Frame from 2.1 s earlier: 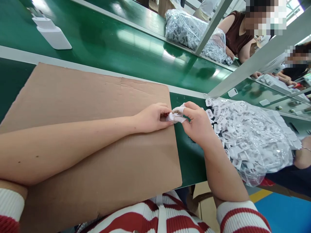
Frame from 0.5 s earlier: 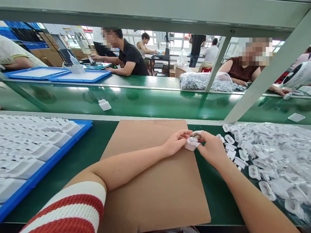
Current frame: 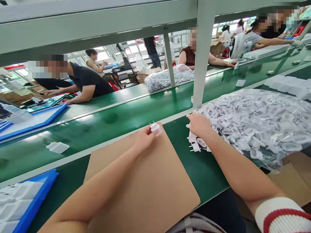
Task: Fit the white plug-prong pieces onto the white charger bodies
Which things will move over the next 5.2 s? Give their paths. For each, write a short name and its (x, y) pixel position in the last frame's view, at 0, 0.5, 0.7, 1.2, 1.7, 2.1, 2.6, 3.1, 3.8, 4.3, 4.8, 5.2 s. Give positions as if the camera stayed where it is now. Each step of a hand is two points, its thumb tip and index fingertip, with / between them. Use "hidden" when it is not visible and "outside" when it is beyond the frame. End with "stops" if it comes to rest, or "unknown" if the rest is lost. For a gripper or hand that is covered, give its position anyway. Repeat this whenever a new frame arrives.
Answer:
white charger body: (156, 129) (104, 117) (117, 123) (111, 127) stops
white plug-prong piece: (153, 126) (102, 114) (115, 120) (45, 146) stops
white charger body: hidden (175, 105) (175, 105) (175, 105) (176, 104) (163, 113) (155, 148) (156, 148) (147, 152) (159, 145) (173, 142) (155, 121)
white plug-prong piece: hidden hidden (182, 126) (168, 150) (171, 154) (166, 149) (157, 142) (155, 146) (149, 148) (159, 142) (170, 139) (150, 119)
left hand: (158, 130)/(157, 127) (112, 117)/(110, 116) (123, 122)/(121, 121) (146, 118)/(141, 109) (180, 108)/(172, 105) (168, 116)/(167, 110) (168, 151)/(166, 139) (167, 149)/(165, 147) (168, 149)/(166, 144) (165, 148)/(162, 146) (163, 147)/(159, 148) (146, 123)/(142, 122)
right hand: (191, 125)/(188, 120) (193, 123)/(188, 121) (185, 126)/(183, 122) (176, 154)/(168, 151) (177, 156)/(171, 157) (175, 148)/(170, 152) (163, 140)/(164, 135) (170, 143)/(162, 143) (171, 145)/(165, 143) (168, 145)/(160, 136) (165, 145)/(158, 133) (174, 136)/(172, 128)

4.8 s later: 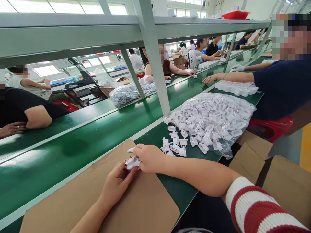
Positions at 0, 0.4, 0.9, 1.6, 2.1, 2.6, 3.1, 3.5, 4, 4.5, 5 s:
white charger body: (132, 164) (115, 143) (91, 146) (73, 163) (73, 163) (73, 163) (73, 163) (73, 163) hidden hidden hidden
white plug-prong piece: (130, 161) (109, 142) (86, 144) (66, 162) (66, 162) (66, 162) (66, 162) hidden hidden hidden hidden
white charger body: hidden (159, 112) (159, 112) (159, 112) (145, 118) (138, 155) (144, 159) (147, 162) stops
white plug-prong piece: hidden hidden hidden (166, 128) (154, 135) (141, 146) (139, 157) (132, 164) (133, 168) stops
left hand: (136, 167)/(132, 171) (114, 145)/(109, 145) (104, 144)/(83, 145) (120, 139)/(116, 129) (149, 120)/(143, 115) (143, 159)/(137, 149) (143, 170)/(139, 161) (143, 171)/(141, 166) (142, 170)/(140, 170) stops
right hand: (138, 164)/(128, 153) (147, 151)/(145, 143) (170, 131)/(166, 128) (172, 132)/(165, 128) (156, 134)/(154, 129) (139, 146)/(142, 143) (134, 157)/(139, 152) (137, 162)/(129, 159) (138, 164)/(129, 162) (138, 165)/(129, 163) (138, 166)/(131, 167)

